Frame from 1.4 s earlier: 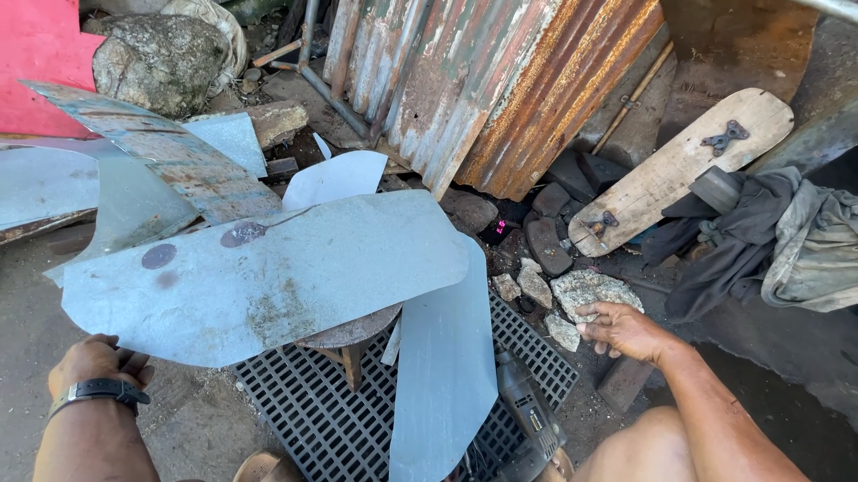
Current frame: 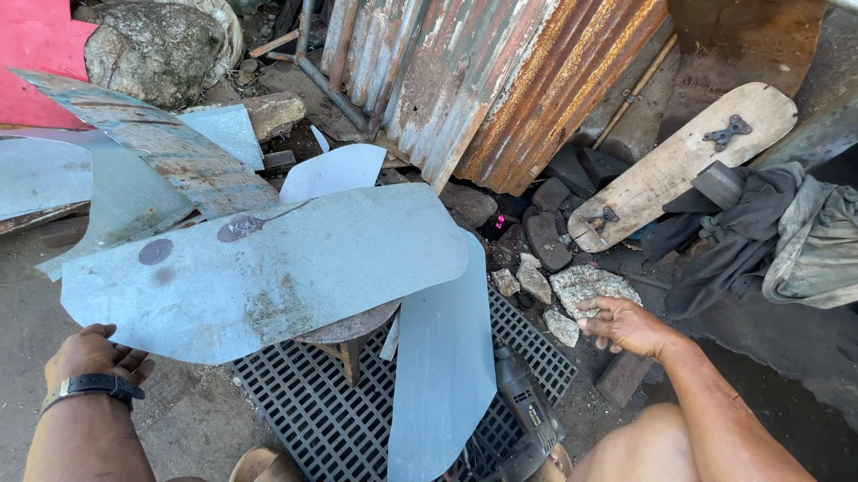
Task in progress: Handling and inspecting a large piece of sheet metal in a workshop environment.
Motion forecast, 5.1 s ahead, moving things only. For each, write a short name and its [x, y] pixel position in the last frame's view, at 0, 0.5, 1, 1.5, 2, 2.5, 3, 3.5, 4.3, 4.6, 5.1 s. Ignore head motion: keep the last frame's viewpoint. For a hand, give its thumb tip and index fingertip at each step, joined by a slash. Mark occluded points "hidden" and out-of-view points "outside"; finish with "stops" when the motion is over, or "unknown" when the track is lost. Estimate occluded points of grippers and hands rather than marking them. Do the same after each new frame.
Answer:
left hand: [111, 334]/[110, 334] [110, 347]/[110, 330] [112, 334]/[111, 333] [113, 335]/[114, 334] [107, 339]/[103, 335] [113, 340]/[108, 335] [107, 344]/[105, 337] [125, 336]/[120, 329] [136, 308]/[120, 327] stops

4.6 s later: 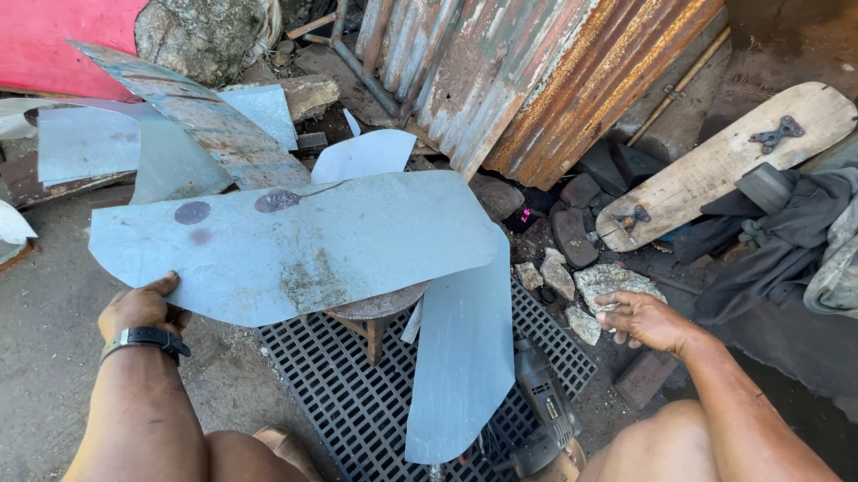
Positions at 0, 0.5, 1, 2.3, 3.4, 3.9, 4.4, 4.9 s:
left hand: [176, 272]/[156, 286] [174, 272]/[158, 291] [169, 282]/[161, 298] [149, 293]/[149, 293] stops
right hand: [601, 318]/[593, 304] [600, 317]/[591, 304] [567, 329]/[546, 295] [533, 367]/[525, 334] stops

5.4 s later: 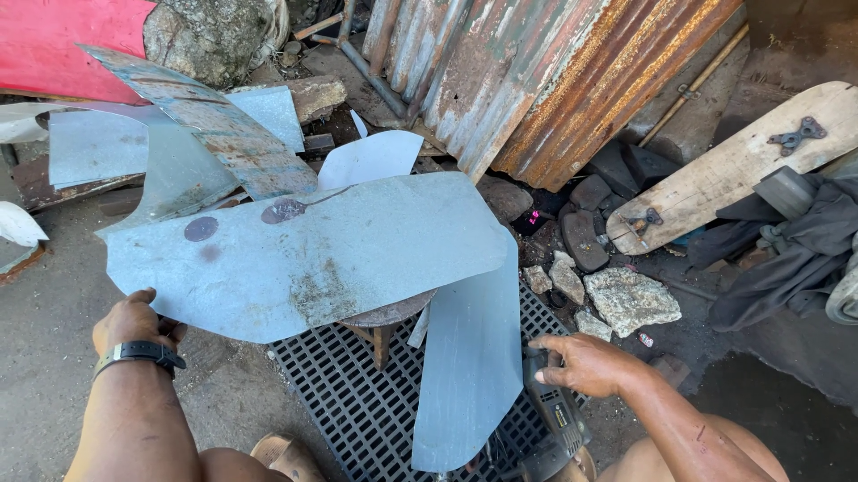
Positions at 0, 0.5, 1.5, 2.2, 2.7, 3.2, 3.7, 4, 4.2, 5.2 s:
large blue-gray metal sheet with dark round spots: [307, 256] [308, 257] [301, 258] [305, 253] [350, 249] [384, 255] [397, 257] [409, 261] [408, 262] [354, 298]
left hand: [155, 303]/[151, 289] [155, 307]/[151, 289] [168, 339]/[148, 279] [157, 264]/[136, 278] [187, 227]/[167, 218] [222, 237]/[206, 222] [233, 269]/[212, 277] [267, 271]/[240, 282] [261, 281]/[235, 285] [419, 306]/[394, 262]
right hand: [538, 378]/[528, 345] [539, 380]/[529, 348] [534, 312]/[530, 289] [493, 256]/[510, 245] [503, 235]/[527, 208] [532, 225]/[552, 192] [566, 258]/[581, 249] [575, 264]/[603, 245] [574, 281]/[598, 261] [511, 320]/[516, 322]

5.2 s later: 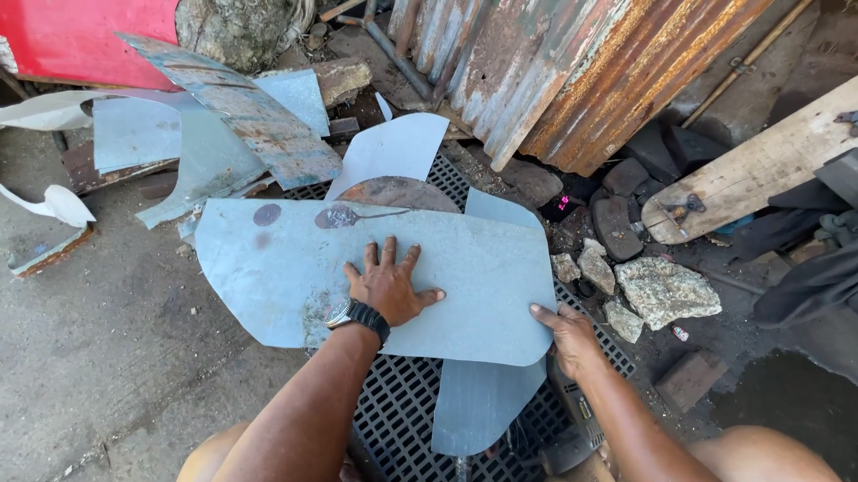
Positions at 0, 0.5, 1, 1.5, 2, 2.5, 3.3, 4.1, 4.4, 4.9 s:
large blue-gray metal sheet with dark round spots: [377, 281] [354, 283] [367, 287] [422, 288] [450, 325] [462, 272] [513, 173] [453, 249] [433, 262] [403, 237]
left hand: [442, 292]/[417, 246] [448, 305]/[440, 252] [458, 295]/[441, 248] [348, 264]/[333, 236] [283, 281]/[225, 289] [257, 250]/[236, 229] [309, 163]/[302, 158] [186, 218]/[173, 217] [167, 211]/[150, 208] [131, 216]/[102, 212]
right hand: [537, 308]/[543, 309] [506, 317]/[511, 322] [520, 281]/[527, 289] [600, 280]/[607, 281] [618, 275]/[634, 273] [652, 237]/[667, 236] [706, 238]/[723, 240] [680, 246]/[692, 233] [661, 278]/[667, 252] [640, 260]/[652, 241]

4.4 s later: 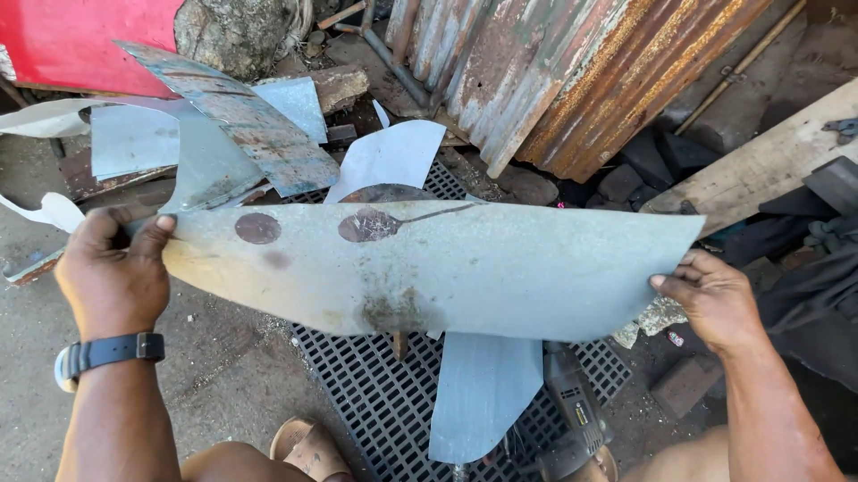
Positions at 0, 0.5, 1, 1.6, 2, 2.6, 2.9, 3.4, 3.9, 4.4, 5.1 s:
large blue-gray metal sheet with dark round spots: [429, 269] [399, 245] [378, 266] [367, 257] [366, 257] [370, 259] [389, 249] [417, 243] [416, 241] [411, 238] [383, 231]
left hand: [166, 221]/[149, 218] [130, 227]/[102, 222] [156, 282]/[139, 272] [163, 278]/[150, 283] [179, 290]/[153, 286] [193, 301]/[173, 305] [173, 289]/[174, 279] [231, 276]/[223, 273] [228, 274]/[222, 273] [217, 270]/[205, 268] [190, 273]/[141, 281]
right hand: [653, 284]/[659, 257] [633, 266]/[644, 247] [578, 305]/[568, 285] [569, 292]/[550, 265] [554, 297]/[558, 281] [550, 300]/[558, 290] [578, 276]/[580, 265] [585, 279]/[594, 280] [585, 283]/[597, 282] [597, 267]/[600, 263] [571, 285]/[578, 266]

